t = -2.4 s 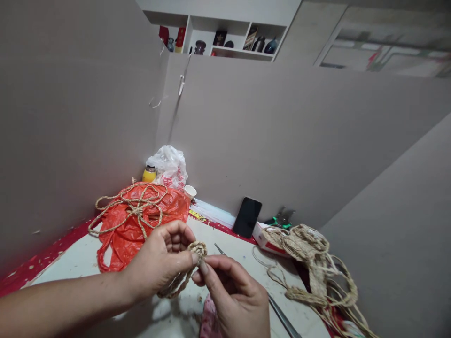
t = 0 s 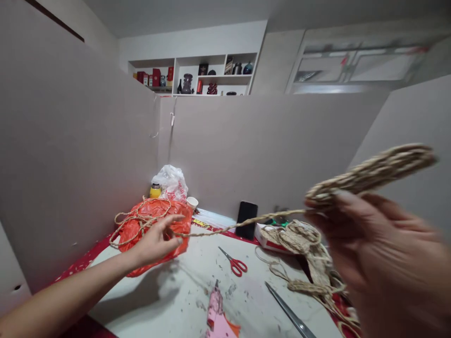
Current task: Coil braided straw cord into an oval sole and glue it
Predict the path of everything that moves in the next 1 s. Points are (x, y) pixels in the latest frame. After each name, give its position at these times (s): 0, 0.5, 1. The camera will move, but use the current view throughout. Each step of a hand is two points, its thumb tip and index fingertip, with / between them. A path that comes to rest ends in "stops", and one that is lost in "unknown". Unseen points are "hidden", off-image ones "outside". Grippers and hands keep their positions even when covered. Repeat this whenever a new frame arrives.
braided straw cord coiled into an oval sole: (370, 176) (343, 200) (234, 240)
left hand: (181, 239)/(185, 220) (166, 189)/(167, 195) (167, 222)/(177, 212)

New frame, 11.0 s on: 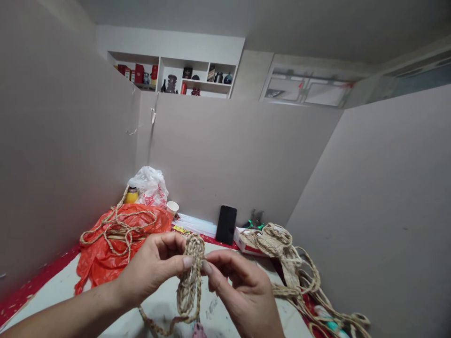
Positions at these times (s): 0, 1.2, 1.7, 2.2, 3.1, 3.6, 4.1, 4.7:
braided straw cord coiled into an oval sole: (190, 274) (189, 281) (189, 283) (186, 272) (187, 262) (189, 267) (190, 266) (199, 264)
left hand: (199, 261)/(189, 261) (195, 256)/(188, 258) (195, 256)/(188, 262) (189, 249)/(182, 249) (191, 258)/(191, 251) (192, 264)/(192, 255) (196, 265)/(194, 258) (199, 279)/(208, 254)
right hand: (203, 264)/(201, 267) (202, 270)/(196, 260) (208, 272)/(196, 256) (204, 269)/(200, 274) (202, 271)/(200, 271) (201, 272)/(196, 274) (198, 280)/(197, 277) (205, 276)/(205, 263)

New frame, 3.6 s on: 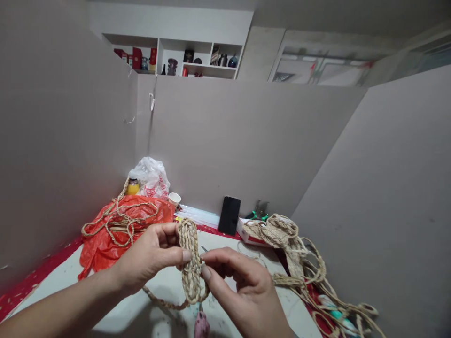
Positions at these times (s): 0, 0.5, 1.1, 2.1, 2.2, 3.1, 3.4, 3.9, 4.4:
braided straw cord coiled into an oval sole: (191, 261) (192, 260) (202, 258) (185, 254) (185, 252) (181, 249) (184, 248) (177, 245) (177, 237)
left hand: (194, 258)/(195, 249) (199, 259)/(196, 251) (202, 276)/(212, 249) (190, 261)/(191, 247) (189, 260)/(190, 248) (183, 253)/(187, 245) (186, 252)/(189, 242) (184, 253)/(191, 236) (182, 234)/(191, 229)
right hand: (205, 267)/(199, 269) (201, 275)/(200, 272) (209, 270)/(208, 257) unknown

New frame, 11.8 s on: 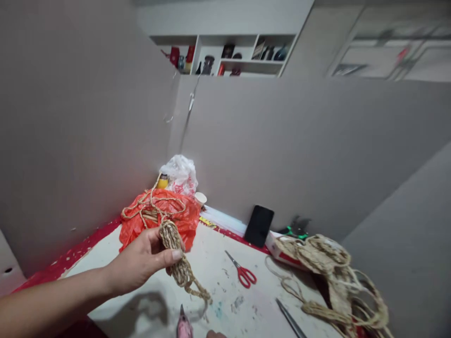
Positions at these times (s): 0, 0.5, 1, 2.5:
braided straw cord coiled into an oval sole: (177, 254) (220, 249) (224, 253) (235, 248)
left hand: (185, 253)/(178, 255) (235, 253)/(223, 247) (240, 255)/(232, 250) (237, 275)/(248, 256)

